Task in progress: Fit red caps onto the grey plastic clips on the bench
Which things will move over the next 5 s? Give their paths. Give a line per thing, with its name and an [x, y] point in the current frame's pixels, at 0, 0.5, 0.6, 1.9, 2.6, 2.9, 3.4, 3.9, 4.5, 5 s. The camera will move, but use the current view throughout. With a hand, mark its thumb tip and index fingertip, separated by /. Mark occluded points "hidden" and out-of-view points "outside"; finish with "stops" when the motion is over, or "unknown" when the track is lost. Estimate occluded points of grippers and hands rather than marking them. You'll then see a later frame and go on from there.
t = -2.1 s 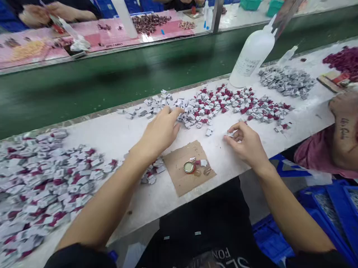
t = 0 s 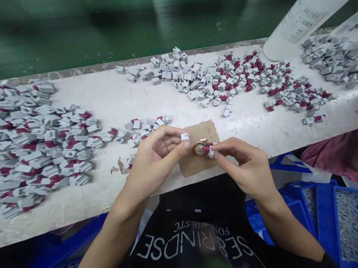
grey clip with red cap: [209, 151] [227, 138] [227, 138] hidden hidden hidden hidden hidden hidden hidden
grey plastic clip: [185, 138] [213, 137] [214, 137] hidden hidden hidden hidden hidden hidden hidden
left hand: [194, 142]/[187, 137] [223, 144]/[220, 136] [225, 144]/[220, 136] [146, 116]/[143, 113] [197, 109]/[200, 105] [193, 109]/[196, 106] [197, 108]/[202, 106] [209, 107]/[213, 109] [197, 98]/[199, 97] [175, 104]/[178, 99]
right hand: [213, 153]/[210, 150] [227, 138]/[228, 137] [227, 139]/[228, 138] [267, 105]/[264, 99] [250, 127]/[243, 127] [247, 125]/[246, 125] [248, 126]/[242, 125] [254, 124]/[249, 120] [252, 124]/[248, 121] [249, 135]/[242, 131]

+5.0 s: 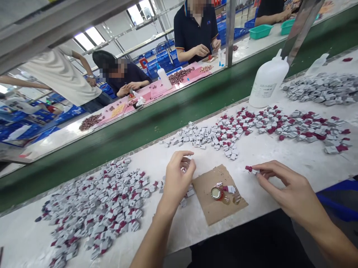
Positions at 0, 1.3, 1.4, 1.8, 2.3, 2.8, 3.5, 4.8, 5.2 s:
grey clip with red cap: [252, 170] [229, 184] [229, 184] [228, 184] [223, 190] [163, 182] hidden hidden hidden
grey plastic clip: hidden [213, 183] [217, 182] [219, 182] [217, 188] [159, 182] hidden hidden hidden
left hand: [193, 160]/[195, 157] [217, 186]/[217, 182] [222, 187]/[222, 182] [224, 186]/[224, 181] [222, 190]/[222, 188] [160, 180]/[158, 184] [200, 153]/[206, 150] [200, 180]/[198, 178] [197, 183]/[198, 180]
right hand: [257, 175]/[251, 172] [231, 186]/[227, 182] [231, 186]/[229, 182] [230, 186]/[228, 183] [225, 193]/[219, 188] [296, 138]/[299, 134] [295, 153]/[295, 153] [253, 178]/[252, 176] [253, 183]/[249, 183]

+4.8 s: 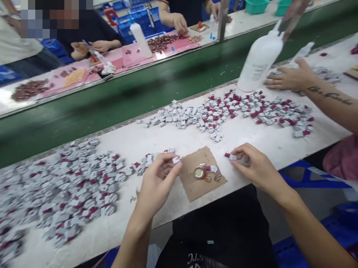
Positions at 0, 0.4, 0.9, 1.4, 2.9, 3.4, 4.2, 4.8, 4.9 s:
grey clip with red cap: [230, 156] [228, 159] [204, 173] [206, 168] [204, 171] hidden hidden hidden hidden
grey plastic clip: [176, 160] [175, 161] [182, 162] [188, 161] [198, 171] hidden hidden hidden hidden
left hand: [181, 162]/[179, 159] [178, 165]/[179, 161] [186, 166]/[184, 161] [193, 165]/[191, 160] [201, 175]/[202, 169] unknown
right hand: [232, 159]/[231, 157] [232, 163]/[228, 163] [211, 178]/[202, 177] [210, 169]/[207, 168] [208, 173]/[205, 168] [299, 128]/[303, 127] [244, 157]/[237, 158] [249, 151]/[245, 146] [249, 150]/[245, 146]

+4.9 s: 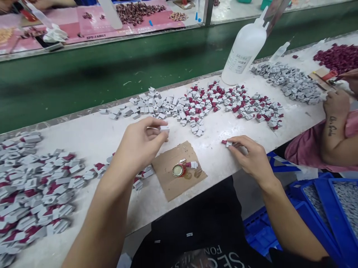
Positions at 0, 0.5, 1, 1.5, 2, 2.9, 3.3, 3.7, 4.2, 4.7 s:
grey clip with red cap: [227, 143] [222, 144] [197, 165] [182, 174] [180, 175] [197, 150] [195, 152] [191, 160] hidden hidden
grey plastic clip: [164, 129] [154, 143] [161, 146] [160, 149] [159, 151] [183, 150] [184, 150] [184, 158] hidden hidden
left hand: [167, 134]/[166, 128] [151, 147]/[156, 142] [157, 148]/[164, 147] [156, 153]/[166, 152] [159, 151]/[165, 148] [186, 151]/[185, 146] [189, 152]/[187, 147] [191, 162]/[189, 155] unknown
right hand: [229, 146]/[225, 143] [225, 147]/[221, 144] [203, 165]/[198, 164] [189, 176]/[180, 177] [188, 175]/[179, 177] [199, 152]/[200, 148] [197, 153]/[197, 150] [194, 162]/[193, 158] [243, 125]/[242, 121] [238, 135]/[237, 130]

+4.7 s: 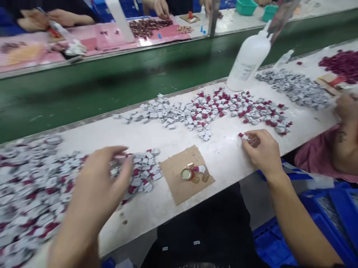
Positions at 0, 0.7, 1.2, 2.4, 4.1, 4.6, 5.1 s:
grey clip with red cap: [243, 137] [225, 157] [224, 166] [189, 175] hidden hidden hidden
grey plastic clip: hidden [169, 130] [158, 164] [163, 178] hidden hidden hidden
grey clip with red cap: hidden hidden hidden hidden hidden [256, 128] [221, 150]
left hand: [132, 160]/[131, 149] [169, 132]/[172, 130] [162, 167]/[165, 162] [168, 179]/[172, 177] unknown
right hand: [244, 139]/[242, 134] [225, 160]/[225, 157] [229, 169]/[223, 169] [197, 177]/[189, 179] [223, 143]/[220, 137] [252, 132]/[251, 126] [223, 153]/[218, 152]

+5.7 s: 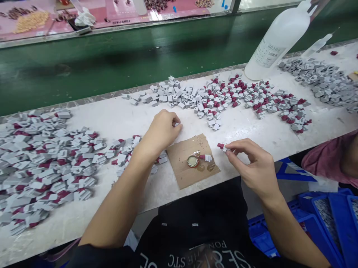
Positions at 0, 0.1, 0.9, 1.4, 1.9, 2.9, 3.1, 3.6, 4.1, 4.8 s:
grey clip with red cap: [223, 147] [213, 156] [198, 163] [213, 149] [215, 142] [209, 146] [208, 147] [197, 160] hidden hidden
grey plastic clip: [177, 124] [177, 125] [180, 133] [184, 134] [196, 139] [202, 143] [200, 146] [188, 158] hidden hidden
left hand: [180, 125]/[180, 128] [179, 127]/[180, 129] [178, 137]/[181, 131] [190, 138]/[189, 131] [205, 143]/[195, 134] [213, 149]/[205, 143] [213, 154]/[205, 145] [191, 164]/[195, 157] unknown
right hand: [227, 151]/[224, 148] [219, 158]/[215, 157] [204, 166]/[198, 166] [214, 153]/[217, 149] [217, 145]/[221, 142] [211, 148]/[210, 143] [207, 151]/[208, 145] [201, 164]/[196, 157] [261, 117]/[262, 118] [240, 129]/[240, 127]

